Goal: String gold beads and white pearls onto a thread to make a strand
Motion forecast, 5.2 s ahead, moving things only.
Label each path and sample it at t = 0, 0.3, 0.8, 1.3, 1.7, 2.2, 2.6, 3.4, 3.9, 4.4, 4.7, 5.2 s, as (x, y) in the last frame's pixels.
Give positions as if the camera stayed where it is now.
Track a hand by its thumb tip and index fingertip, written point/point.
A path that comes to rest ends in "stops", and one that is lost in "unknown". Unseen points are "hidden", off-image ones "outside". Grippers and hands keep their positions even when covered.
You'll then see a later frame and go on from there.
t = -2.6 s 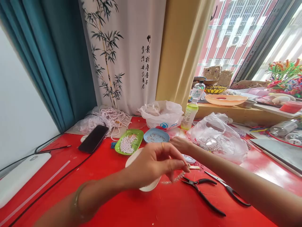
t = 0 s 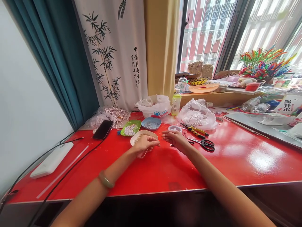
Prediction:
left hand: (159, 144)/(160, 144) (157, 145)/(160, 143) (159, 143)/(156, 143) (158, 144)/(156, 143) (159, 145)/(157, 143) (159, 144)/(157, 144) (158, 146)/(158, 148) (155, 137)/(154, 139) (155, 138)/(156, 140) (143, 131)/(144, 133) (126, 142)/(127, 142) (128, 152)/(129, 152)
right hand: (164, 132)/(161, 132) (161, 137)/(158, 137) (160, 143)/(160, 145) (160, 146)/(158, 148) (160, 148)/(158, 150) (161, 147)/(159, 149) (160, 145)/(159, 146) (158, 143)/(159, 146) (158, 144)/(158, 148) (157, 138)/(157, 142) stops

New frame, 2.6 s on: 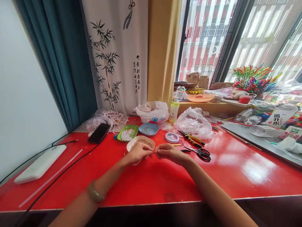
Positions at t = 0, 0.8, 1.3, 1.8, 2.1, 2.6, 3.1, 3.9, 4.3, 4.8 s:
left hand: (155, 153)/(154, 154) (152, 144)/(152, 146) (152, 144)/(153, 147) (140, 137)/(142, 139) (123, 147)/(124, 147) (123, 158)/(124, 157) (136, 144)/(135, 145) (141, 146)/(139, 145) stops
right hand: (157, 152)/(156, 153) (155, 149)/(156, 153) (155, 150)/(155, 155) (155, 145)/(154, 148) (153, 147)/(153, 150) (154, 146)/(154, 150) (149, 144)/(149, 151) (143, 153)/(145, 159) stops

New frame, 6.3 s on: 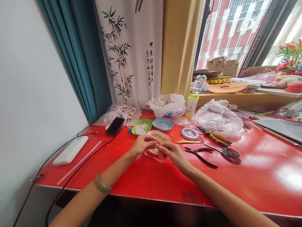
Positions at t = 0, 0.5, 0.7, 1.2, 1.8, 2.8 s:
pearl and gold bead strand: (155, 158) (170, 161) (169, 160) (168, 146) hidden hidden
left hand: (159, 142)/(158, 142) (169, 132)/(170, 129) (174, 133)/(175, 131) (176, 129)/(174, 129) (164, 142)/(163, 144) (162, 145)/(162, 146)
right hand: (158, 146)/(158, 151) (167, 134)/(168, 142) (171, 135)/(171, 145) (171, 131)/(166, 130) (167, 143)/(167, 148) (168, 146)/(167, 151)

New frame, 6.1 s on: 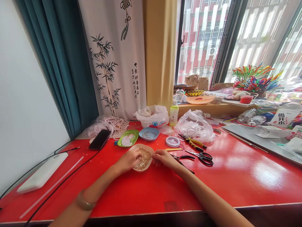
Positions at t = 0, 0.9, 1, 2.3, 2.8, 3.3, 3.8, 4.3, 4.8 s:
left hand: (138, 158)/(143, 159) (142, 158)/(143, 160) (142, 158)/(143, 160) (131, 138)/(134, 139) (137, 137)/(137, 137) (142, 152)/(143, 152) (149, 143)/(148, 143) (149, 144)/(148, 144) (150, 146)/(149, 145)

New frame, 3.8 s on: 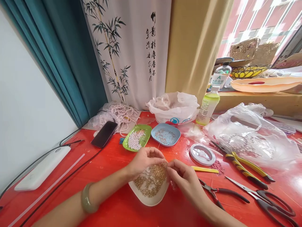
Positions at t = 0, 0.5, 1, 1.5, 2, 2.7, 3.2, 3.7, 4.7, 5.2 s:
pearl and gold bead strand: hidden hidden hidden hidden hidden (170, 184) (182, 190) (186, 191) (164, 218) (179, 224)
left hand: (165, 162)/(163, 159) (165, 164)/(163, 162) (165, 167)/(165, 165) (165, 167)/(164, 165) (166, 170)/(164, 166) (167, 170)/(165, 169) (170, 176)/(167, 173) (174, 179)/(173, 182) (172, 188)/(168, 186) (181, 210)/(187, 192)
right hand: (168, 169)/(170, 178) (171, 175)/(173, 182) (173, 178)/(173, 182) (172, 176)/(172, 180) (168, 174)/(169, 180) (166, 167)/(167, 178) (168, 170)/(165, 172) (178, 156)/(179, 164) (184, 155)/(189, 169) (183, 156)/(180, 166)

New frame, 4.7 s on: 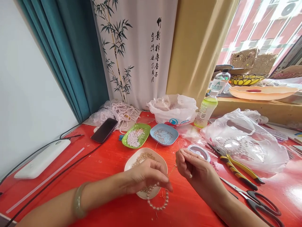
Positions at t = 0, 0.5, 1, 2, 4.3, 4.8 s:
pearl and gold bead strand: (159, 207) (172, 211) (169, 204) (171, 197) hidden hidden
left hand: (167, 181)/(164, 179) (175, 201)/(181, 186) (172, 179)/(170, 179) (168, 184)/(168, 181) unknown
right hand: (180, 151)/(184, 164) (179, 152)/(176, 162) (167, 166)/(159, 168) (171, 139)/(171, 142) (160, 133)/(159, 135) (161, 134)/(159, 136)

